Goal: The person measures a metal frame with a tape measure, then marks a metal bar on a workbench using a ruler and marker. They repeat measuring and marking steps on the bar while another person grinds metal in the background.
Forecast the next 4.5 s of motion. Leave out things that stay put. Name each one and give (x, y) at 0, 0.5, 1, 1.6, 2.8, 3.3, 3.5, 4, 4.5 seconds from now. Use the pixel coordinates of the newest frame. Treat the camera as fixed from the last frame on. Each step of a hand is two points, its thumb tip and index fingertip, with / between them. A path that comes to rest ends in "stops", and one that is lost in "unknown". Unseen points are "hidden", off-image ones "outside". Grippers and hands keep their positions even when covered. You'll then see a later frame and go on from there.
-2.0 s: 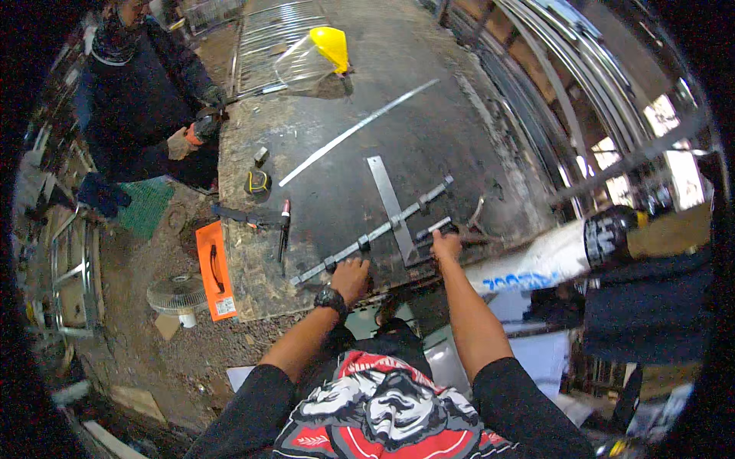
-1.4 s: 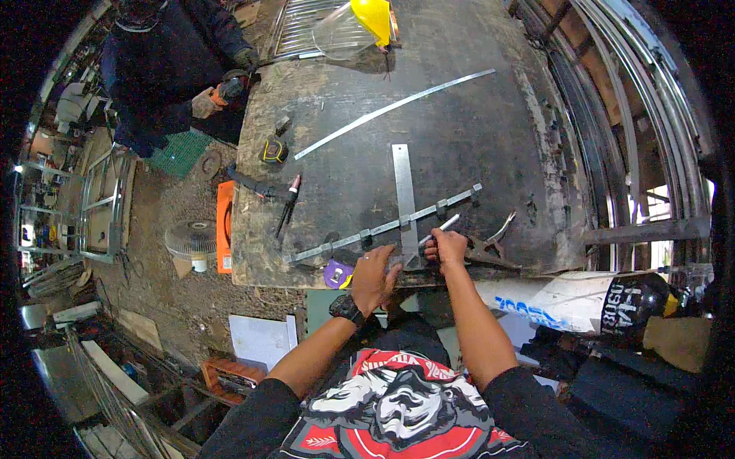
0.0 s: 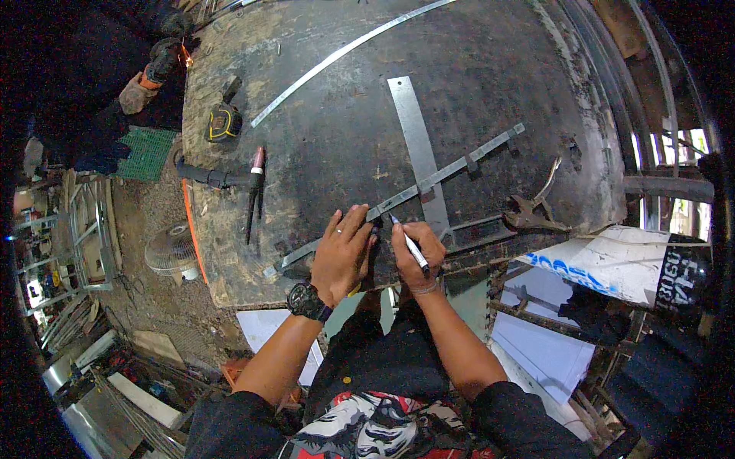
white marker pen: (411, 246) (411, 245) (412, 246) (398, 253) stops
right hand: (396, 227)/(404, 230) (395, 228)/(404, 229) (399, 227)/(406, 228) (381, 236)/(390, 236) (379, 232)/(391, 226) stops

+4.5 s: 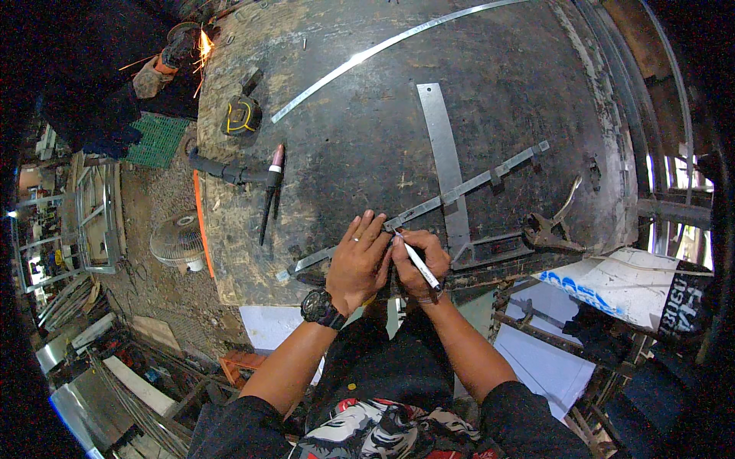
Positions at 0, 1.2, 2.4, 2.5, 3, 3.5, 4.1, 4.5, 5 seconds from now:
white marker pen: (419, 262) (421, 261) (421, 265) (420, 265) (421, 266) (421, 265) (423, 264) (481, 233) (473, 236)
right hand: (395, 241)/(407, 237) (397, 239)/(410, 235) (397, 241)/(410, 238) (397, 240)/(410, 238) (398, 240)/(410, 236) (401, 238)/(412, 237) (404, 238)/(416, 236) (458, 209)/(469, 209) (447, 212)/(460, 209)

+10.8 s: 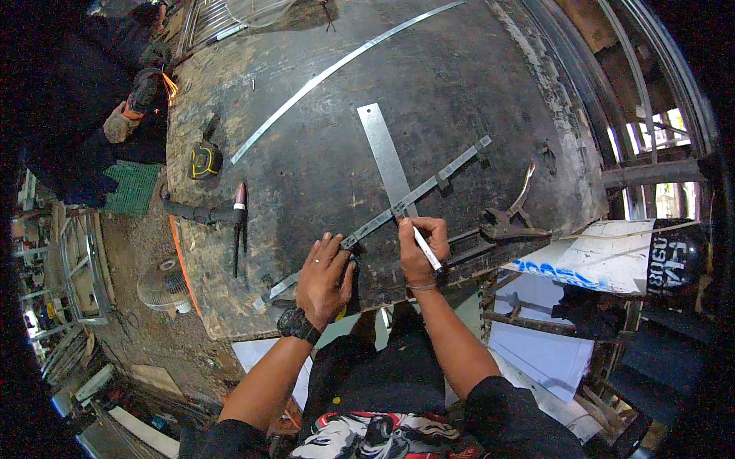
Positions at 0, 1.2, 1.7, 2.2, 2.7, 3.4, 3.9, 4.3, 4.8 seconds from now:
white marker pen: (424, 244) (446, 223) (440, 222) (440, 221) (449, 223) (366, 277) (362, 280) (360, 283) (356, 283)
left hand: (349, 265)/(347, 252) (349, 267)/(347, 254) (349, 268)/(346, 254) (347, 267)/(345, 254) (349, 268)/(346, 254) (309, 305)/(303, 291) (325, 301)/(319, 287) stops
right hand: (403, 220)/(412, 223) (430, 201)/(437, 206) (419, 202)/(429, 205) (421, 199)/(430, 203) (431, 199)/(439, 203) (347, 262)/(353, 258) (344, 265)/(349, 263) (340, 268)/(344, 265) (338, 270)/(342, 265)

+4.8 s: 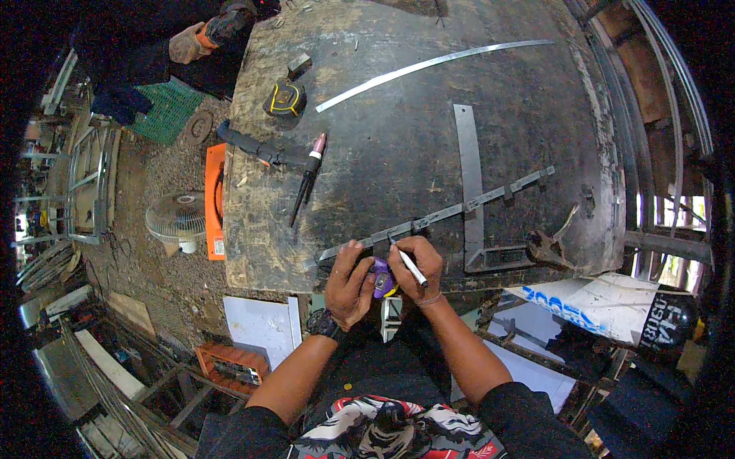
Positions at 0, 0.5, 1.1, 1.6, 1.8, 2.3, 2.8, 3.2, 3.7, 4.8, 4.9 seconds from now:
white marker pen: (410, 265) (444, 295) (478, 302) (475, 317) (424, 308) (326, 310) (299, 289) (279, 265) (268, 266) stops
purple and yellow tape measure: (384, 279) (389, 276) (383, 283) (383, 283) (383, 283) (385, 278) (450, 239) (563, 181) (553, 170) (573, 164) (572, 164)
left hand: (368, 275)/(371, 259) (379, 289)/(380, 270) (430, 335)/(435, 313) (451, 340)/(448, 320) (406, 334)/(401, 322) (347, 310)/(355, 309) (324, 283)/(327, 290) (303, 256)/(300, 262) (291, 255)/(286, 255) stops
right hand: (395, 247)/(402, 244) (414, 281)/(416, 280) (461, 285)/(456, 304) (448, 303)/(410, 292) (405, 334)/(392, 281) (374, 295)/(377, 260) (434, 251)/(446, 224) (554, 181)/(561, 168) (549, 170)/(553, 160) (570, 161)/(572, 151) (570, 163)/(572, 153)

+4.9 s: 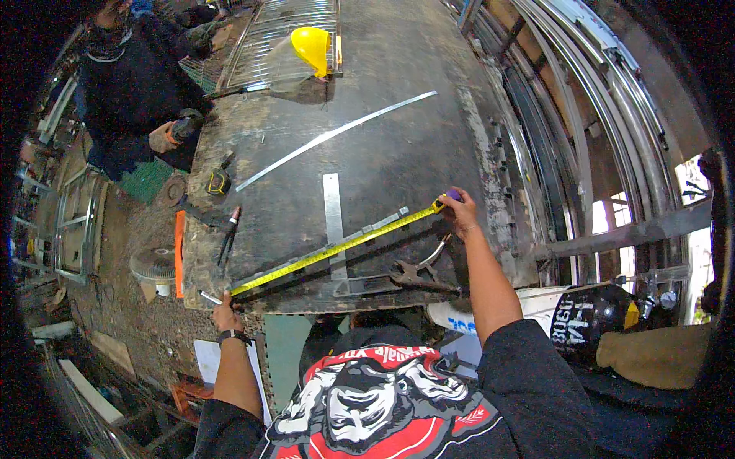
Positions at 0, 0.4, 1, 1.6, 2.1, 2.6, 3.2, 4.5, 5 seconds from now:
white marker pen: (211, 298) (232, 327) (194, 369) (186, 428) (159, 408) (114, 367) (78, 340) (63, 329) hidden
purple and yellow tape measure: (450, 199) (417, 240) (221, 368) (193, 400) (157, 380) (111, 362) (76, 333) (64, 330) hidden
left hand: (229, 293)/(228, 296) (247, 319)/(249, 324) (209, 372)/(216, 372) (186, 419)/(191, 424) (156, 403)/(164, 399) (114, 364)/(115, 356) (78, 339)/(81, 339) (63, 328)/(65, 332) (52, 308)/(53, 313)
right hand: (441, 198)/(451, 189) (405, 254)/(410, 237) (219, 386)/(208, 371) (194, 414)/(195, 404) (148, 385)/(153, 383) (107, 367)/(110, 362) (74, 336)/(77, 335) (67, 271)/(69, 270) (56, 259)/(58, 258)

